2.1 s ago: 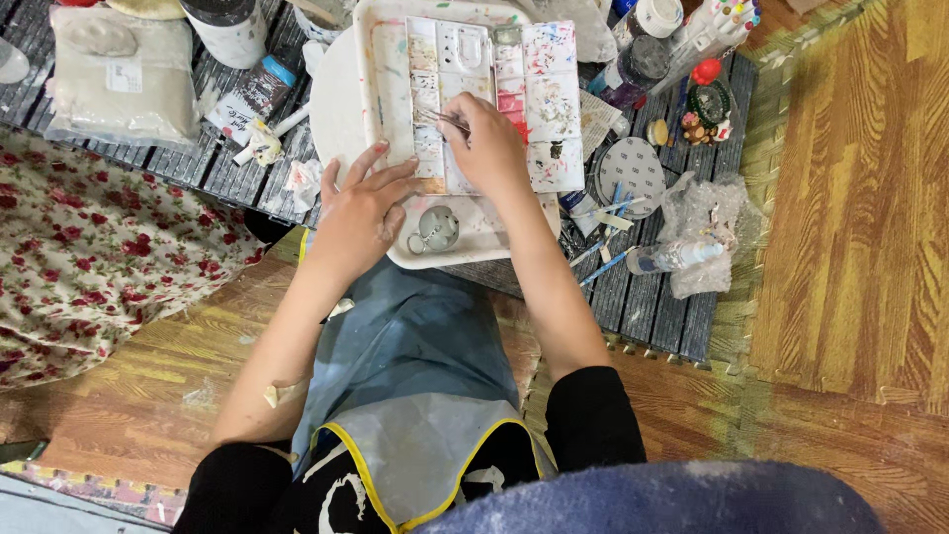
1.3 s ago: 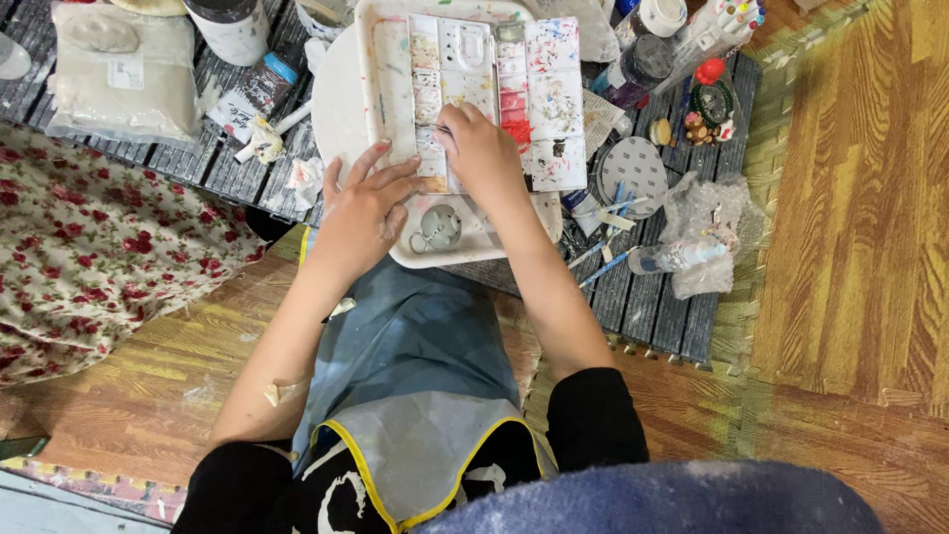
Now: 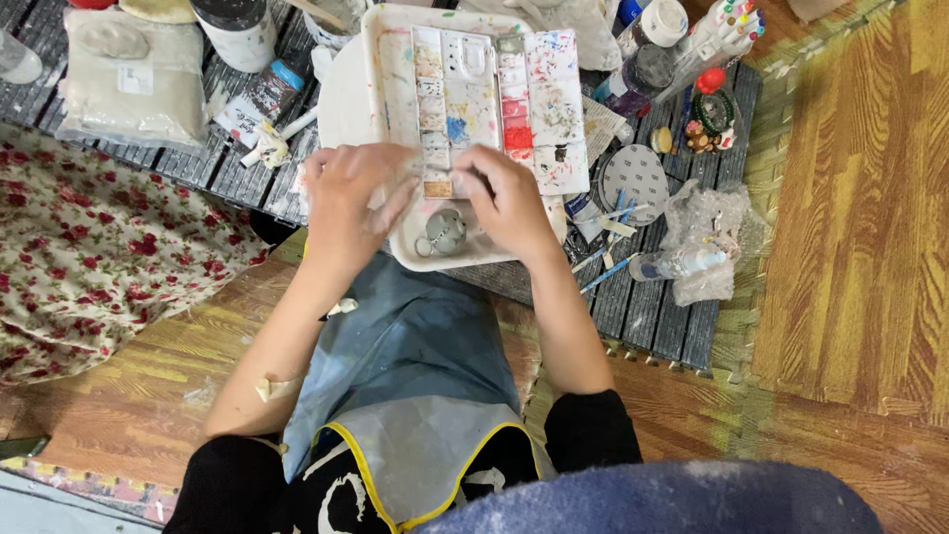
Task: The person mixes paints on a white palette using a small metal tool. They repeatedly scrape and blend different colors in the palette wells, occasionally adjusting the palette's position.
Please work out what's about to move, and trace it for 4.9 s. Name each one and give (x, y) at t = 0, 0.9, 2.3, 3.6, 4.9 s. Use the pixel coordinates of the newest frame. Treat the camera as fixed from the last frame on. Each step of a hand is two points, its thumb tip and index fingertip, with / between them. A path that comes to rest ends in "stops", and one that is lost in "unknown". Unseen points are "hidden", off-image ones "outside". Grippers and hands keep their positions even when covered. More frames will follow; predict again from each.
small metal tool: (457, 174) (531, 236) (571, 275) (465, 285) (462, 222)
white paint palette: (498, 111) (498, 111) (498, 111) (461, 175) (468, 170)
white plastic tray: (463, 136) (463, 136) (463, 136) (413, 153) (418, 143)
left hand: (414, 188)/(406, 165) (359, 262)/(349, 268) (291, 250)/(292, 247) (423, 279)/(406, 248) (433, 284)/(430, 268)
right hand: (462, 172)/(463, 170) (531, 239)/(526, 235) (564, 278)/(569, 270) (477, 298)/(481, 286) (457, 229)/(466, 221)

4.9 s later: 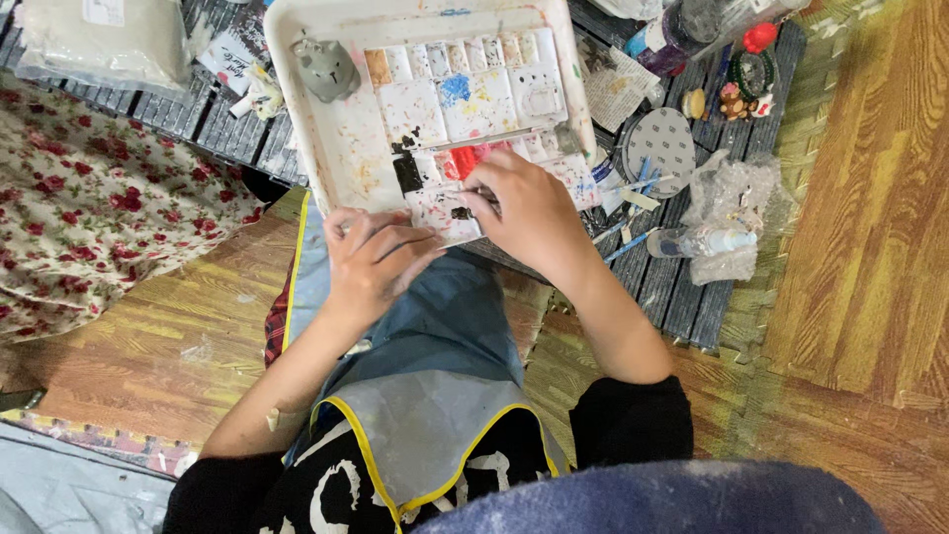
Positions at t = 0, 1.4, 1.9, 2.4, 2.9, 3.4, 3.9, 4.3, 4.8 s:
small metal tool: (472, 191) hidden hidden hidden hidden hidden hidden hidden (544, 181)
white paint palette: (479, 133) (510, 106) (514, 103) (511, 103) (509, 104) (507, 105) stops
white plastic tray: (436, 107) (460, 104) (464, 102) (460, 103) (457, 105) stops
left hand: (439, 256)/(436, 240) (501, 246)/(511, 224) (508, 245)/(517, 222) (509, 242)/(522, 213) (508, 245)/(522, 213) (507, 245)/(519, 217) stops
right hand: (466, 198)/(475, 190) (525, 170)/(536, 171) (529, 174)/(539, 176) (534, 198)/(538, 199) (539, 199)/(546, 203) (534, 196)/(538, 195) (530, 187)/(537, 187) (527, 174)/(539, 174) (520, 192)/(544, 174)

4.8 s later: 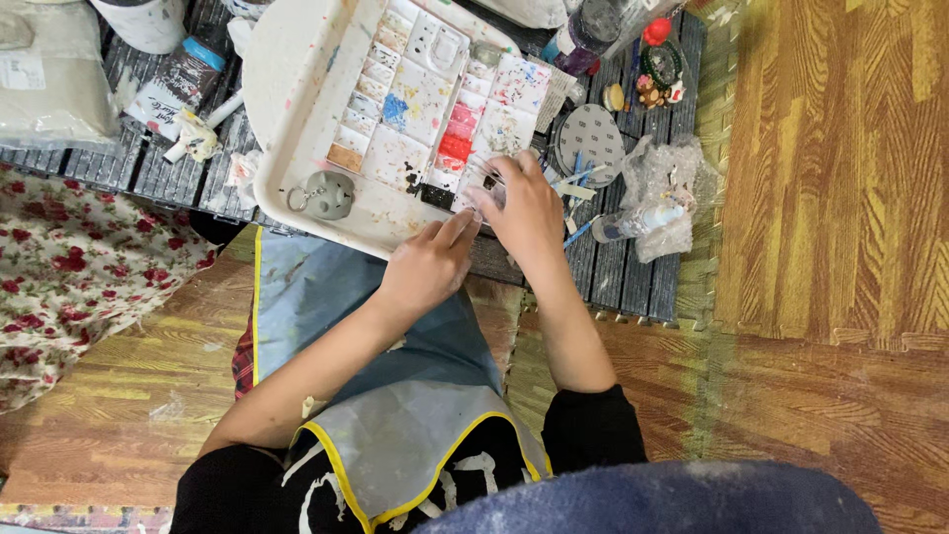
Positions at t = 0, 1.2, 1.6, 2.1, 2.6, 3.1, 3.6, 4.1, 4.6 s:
small metal tool: (491, 178) (482, 264) (450, 285) (455, 275) (442, 276) (440, 279) (466, 214) (432, 191) (431, 203)
white paint palette: (439, 113) (429, 129) (418, 137) stops
white plastic tray: (389, 117) (377, 120) (366, 122) (366, 125) (363, 124) (361, 122) (360, 122) (363, 124) (365, 127)
left hand: (465, 252)/(471, 222) (435, 258)/(433, 231) (423, 210)/(421, 189) (424, 206)/(424, 196) (422, 200)/(418, 199) (408, 205)/(410, 192) (377, 238)/(361, 231) (372, 249)/(379, 229) (389, 243)/(393, 227)
right hand: (470, 191)/(490, 171) (468, 259)/(475, 253) (434, 292)/(436, 281) (433, 276)/(442, 273) (422, 272)/(432, 269) (419, 275)/(427, 273) (459, 221)/(454, 205) (419, 203)/(424, 190) (450, 205)/(439, 192)

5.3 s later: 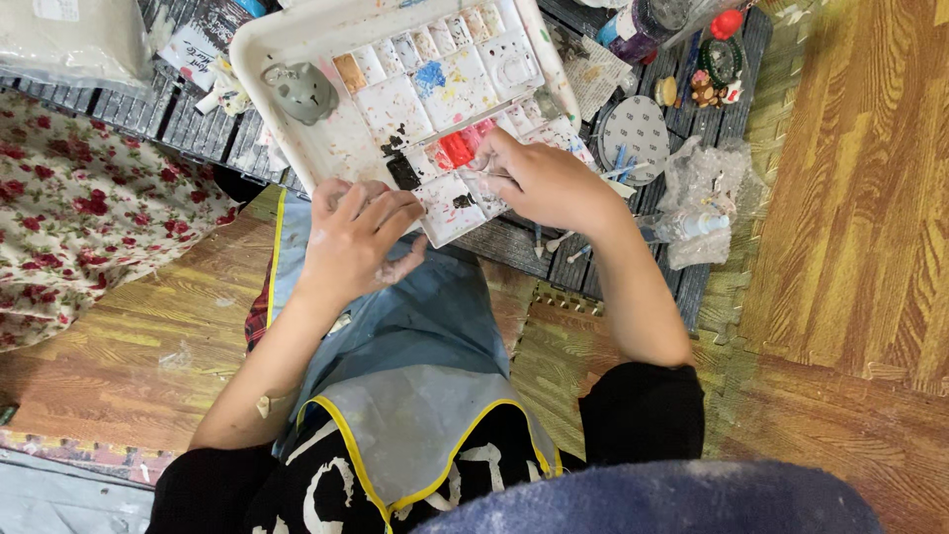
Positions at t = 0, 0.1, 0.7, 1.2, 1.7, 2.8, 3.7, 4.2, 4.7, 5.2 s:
small metal tool: (483, 172) (483, 170) (485, 173) (486, 171) (479, 178) (475, 187) (478, 188) (476, 187) (492, 190) (485, 160)
right hand: (483, 183)/(485, 153) (489, 181)/(487, 158) (478, 187)/(477, 173) (475, 181)/(481, 174) (477, 188)/(481, 175) (479, 190)/(483, 185) (484, 194)/(480, 190) (479, 191)/(482, 186) (492, 196)/(492, 187) (481, 188)/(471, 176)

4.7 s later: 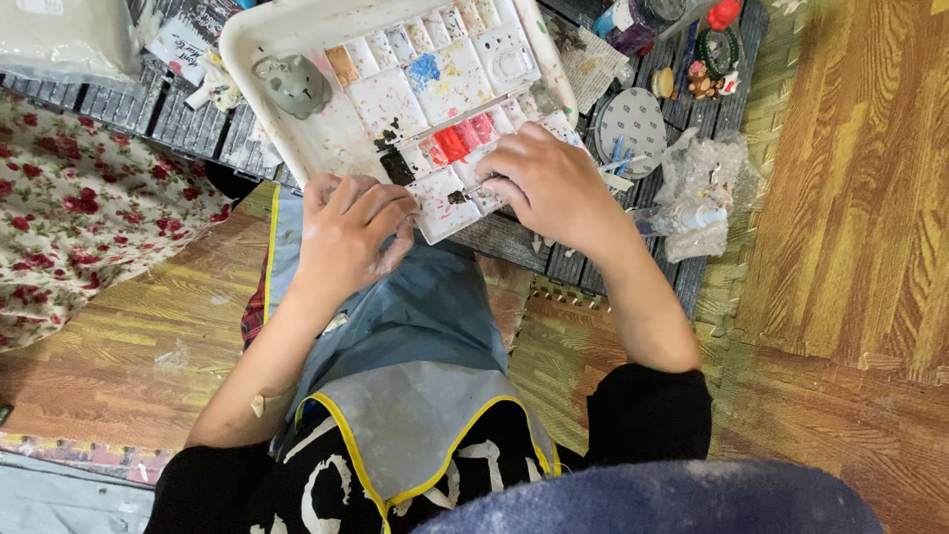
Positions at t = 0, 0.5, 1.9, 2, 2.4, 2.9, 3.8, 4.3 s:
small metal tool: (486, 181) (480, 151) (470, 175) (480, 173) (494, 204) (482, 195) (457, 196) (449, 197)
left hand: (406, 218)/(408, 209) (406, 217)/(408, 208) (407, 218)/(410, 206) (409, 220)/(409, 205) (470, 221)/(468, 194) (441, 202)/(442, 189) (361, 214)/(352, 213) (413, 206)/(411, 191)
right hand: (487, 187)/(487, 178) (475, 179)/(465, 167) (482, 177)/(471, 174) (488, 171)/(481, 163) (498, 204)/(494, 191) (480, 200)/(474, 187) (470, 203)/(461, 192) (460, 205)/(456, 187)

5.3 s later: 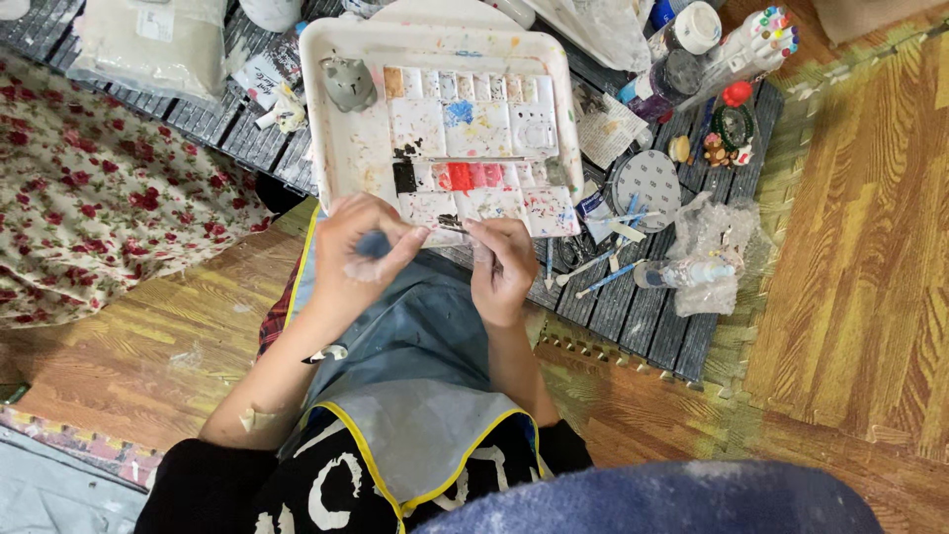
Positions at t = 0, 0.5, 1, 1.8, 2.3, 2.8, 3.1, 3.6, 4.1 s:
small metal tool: (458, 228) (459, 232) (556, 232) (537, 201) (515, 171) (517, 155) (531, 138) (518, 159) (544, 166)
white paint palette: (477, 153) (477, 153) (477, 153) (477, 153) (477, 153) (477, 153) (477, 153) (477, 153) (503, 148)
left hand: (420, 229)/(407, 232) (439, 241)/(436, 235) (386, 230)/(377, 220) (400, 241)/(392, 228) (409, 253)/(399, 243) (410, 257)/(405, 247) (410, 259)/(406, 245) (407, 258)/(406, 244) (460, 317)/(469, 265)
right hand: (478, 236)/(473, 224) (483, 248)/(475, 234) (557, 242)/(564, 233) (544, 207)/(542, 196) (501, 178)/(507, 168) (504, 167)/(504, 157) (520, 150)/(518, 141) (500, 176)/(509, 158) (541, 171)/(556, 162)

